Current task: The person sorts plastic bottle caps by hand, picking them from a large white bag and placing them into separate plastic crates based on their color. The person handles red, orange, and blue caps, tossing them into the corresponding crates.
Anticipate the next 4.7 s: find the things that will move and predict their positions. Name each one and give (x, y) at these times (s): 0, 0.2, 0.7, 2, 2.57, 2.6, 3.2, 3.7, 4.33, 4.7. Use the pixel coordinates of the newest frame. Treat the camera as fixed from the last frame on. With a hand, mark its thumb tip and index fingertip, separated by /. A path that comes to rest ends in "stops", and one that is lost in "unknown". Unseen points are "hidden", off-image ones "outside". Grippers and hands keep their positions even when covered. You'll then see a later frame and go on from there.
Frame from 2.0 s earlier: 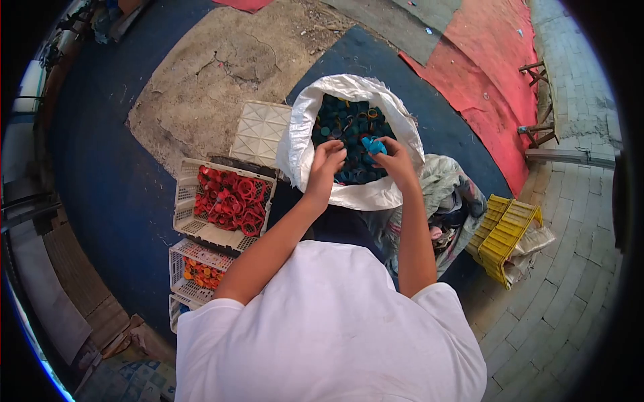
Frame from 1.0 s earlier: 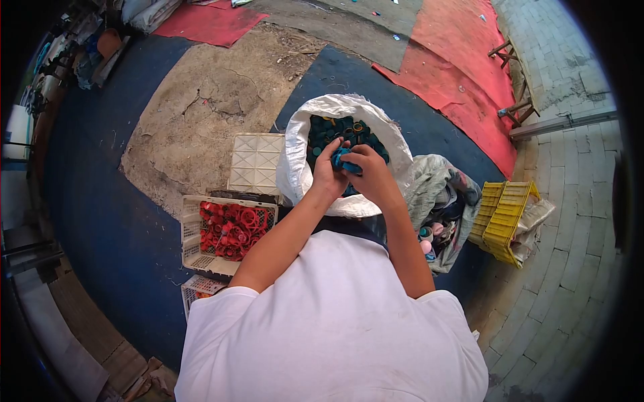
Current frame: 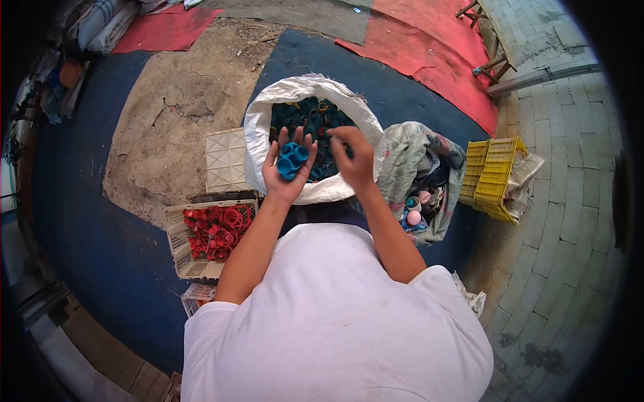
handful of blue bottle caps: (291, 161) (284, 165) (289, 173) (287, 159) (298, 150) (297, 149) (302, 146) (310, 139) (278, 172) (234, 256)
left hand: (275, 142)/(284, 128) (269, 148)/(278, 133) (274, 155)/(284, 140) (273, 143)/(283, 129) (279, 134)/(290, 120) (279, 134)/(291, 120) (284, 131)/(296, 118) (286, 121)/(300, 104) (241, 176)/(249, 150) (209, 275)/(202, 253)
right hand: (334, 141)/(333, 133) (346, 140)/(348, 131) (330, 141)/(331, 129) (336, 136)/(337, 126) (316, 147)/(310, 126) (315, 148)/(307, 126) (332, 125)/(320, 113) (339, 116)/(318, 103) (294, 146)/(273, 133) (230, 233)/(212, 225)

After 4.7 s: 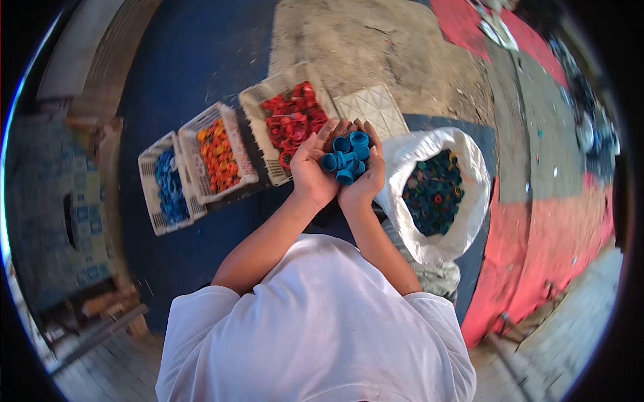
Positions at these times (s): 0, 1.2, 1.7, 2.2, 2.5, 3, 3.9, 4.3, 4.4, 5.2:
handful of blue bottle caps: (346, 157) (145, 214) (130, 193) (122, 177) (126, 174) hidden hidden hidden hidden hidden
left hand: (313, 133)/(334, 120) (134, 219)/(136, 207) (120, 194)/(122, 185) (116, 179)/(123, 171) (118, 183)/(128, 177) (133, 205)/(141, 199) (177, 215)/(183, 215) (249, 220)/(257, 222) (260, 219)/(268, 222) (402, 182)/(397, 184)
right hand: (375, 149)/(367, 125) (143, 201)/(148, 194) (128, 180)/(132, 177) (115, 165)/(125, 163) (123, 165)/(135, 162) (143, 193)/(147, 194) (207, 232)/(210, 228) (305, 266)/(306, 260) (313, 264)/(315, 258) (434, 226)/(437, 223)

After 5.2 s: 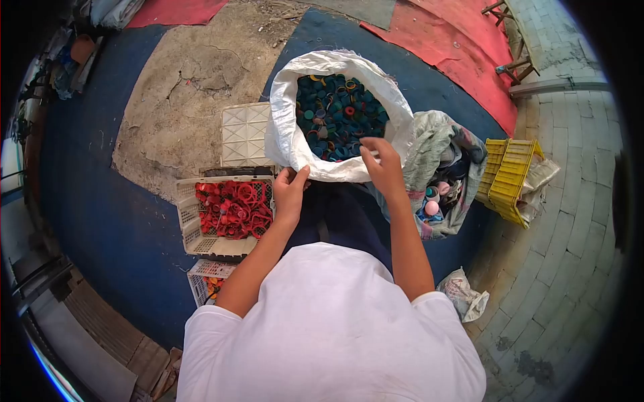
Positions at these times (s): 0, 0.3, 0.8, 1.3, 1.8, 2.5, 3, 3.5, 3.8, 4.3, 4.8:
handful of blue bottle caps: hidden hidden hidden (346, 121) (343, 140) (346, 135) (345, 143) (323, 156) (327, 162) (320, 167) (328, 152)
left hand: (306, 166)/(307, 169) (304, 168)/(305, 170) (305, 169)/(306, 173) (304, 171)/(300, 173) (345, 125)/(338, 124) (345, 121)/(337, 118) (331, 123)/(333, 122) (305, 141)/(322, 132) (307, 147)/(326, 134) (298, 155)/(317, 140) (309, 139)/(323, 126)
right hand: (364, 150)/(364, 143) (340, 123)/(345, 110) (337, 125)/(341, 114) (340, 123)/(346, 115) (344, 145)/(344, 134) (354, 146)/(353, 137) (352, 146)/(349, 132) (358, 113)/(353, 108) (347, 103)/(339, 89) (345, 104)/(338, 94) (368, 107)/(364, 96)

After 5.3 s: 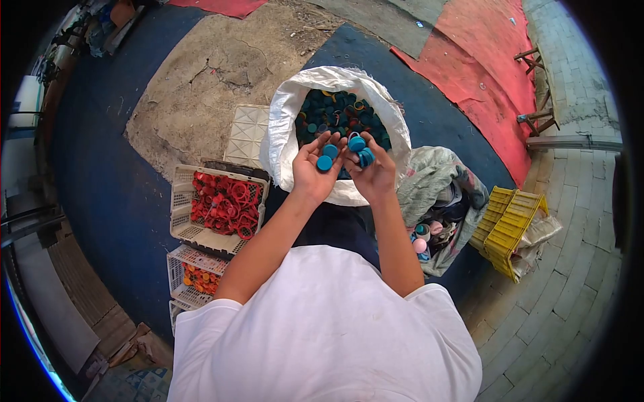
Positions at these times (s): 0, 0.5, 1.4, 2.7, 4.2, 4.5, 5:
handful of blue bottle caps: (327, 158) (334, 154) (316, 166) (312, 167) (332, 156) (335, 152) (302, 175)
left hand: (316, 140)/(328, 134) (314, 133)/(329, 127) (304, 146)/(312, 137) (299, 148)/(310, 140) (299, 135)/(323, 114) (301, 138)/(322, 118) (267, 168)/(282, 145)
right hand: (373, 145)/(365, 134) (330, 157)/(334, 140) (370, 133)/(371, 125) (374, 143)/(371, 132) (370, 144)/(357, 122) (369, 145)/(357, 119) (330, 154)/(317, 128)

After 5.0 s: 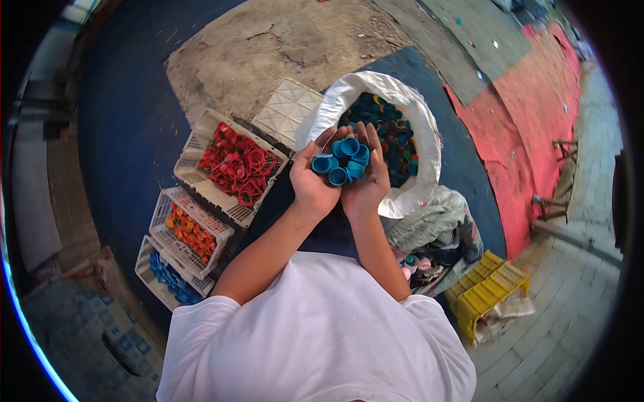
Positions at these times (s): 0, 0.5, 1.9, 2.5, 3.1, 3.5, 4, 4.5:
handful of blue bottle caps: (341, 162) (224, 231) (172, 335) (152, 317) hidden hidden hidden hidden
left hand: (311, 141)/(334, 127) (195, 229)/(203, 211) (168, 341)/(163, 332) (151, 324)/(155, 314) (153, 330)/(157, 321) (156, 323)/(159, 319) (176, 318)/(180, 319) (215, 292)/(223, 292)
right hand: (376, 153)/(371, 126) (228, 203)/(220, 193) (167, 332)/(164, 322) (144, 318)/(147, 306) (155, 317)/(157, 313) (167, 328)/(168, 324) (195, 333)/(194, 328) (262, 318)/(260, 311)

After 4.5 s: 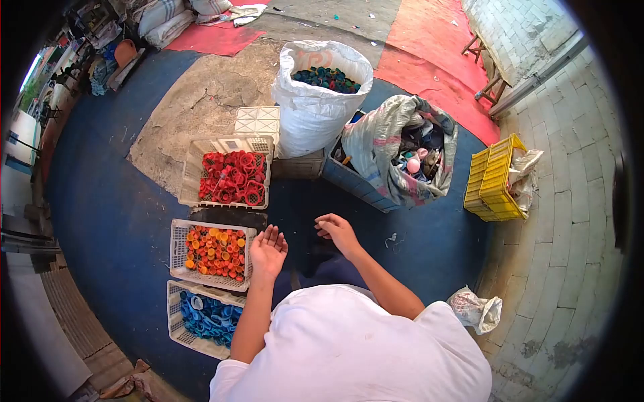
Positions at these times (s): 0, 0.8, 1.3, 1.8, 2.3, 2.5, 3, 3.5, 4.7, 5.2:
handful of blue bottle caps: hidden hidden hidden hidden hidden (329, 83) (334, 52) (322, 52) (310, 62) (310, 62)
left hand: (262, 233)/(270, 228) (295, 93)/(296, 101) (294, 81)/(291, 87) (295, 75)/(292, 81) (295, 75)/(293, 81) (289, 73)/(288, 78) (310, 49)/(320, 52) (309, 49)/(318, 49) (302, 56)/(304, 56) (303, 58)/(306, 57)
right hand: (322, 223)/(317, 222) (348, 116)/(347, 115) (328, 74)/(329, 73) (324, 90)/(320, 81) (324, 91)/(321, 85) (327, 88)/(326, 81) (337, 50)/(334, 49) (323, 51)/(323, 47) (328, 72)/(329, 70) (323, 84)/(322, 75)

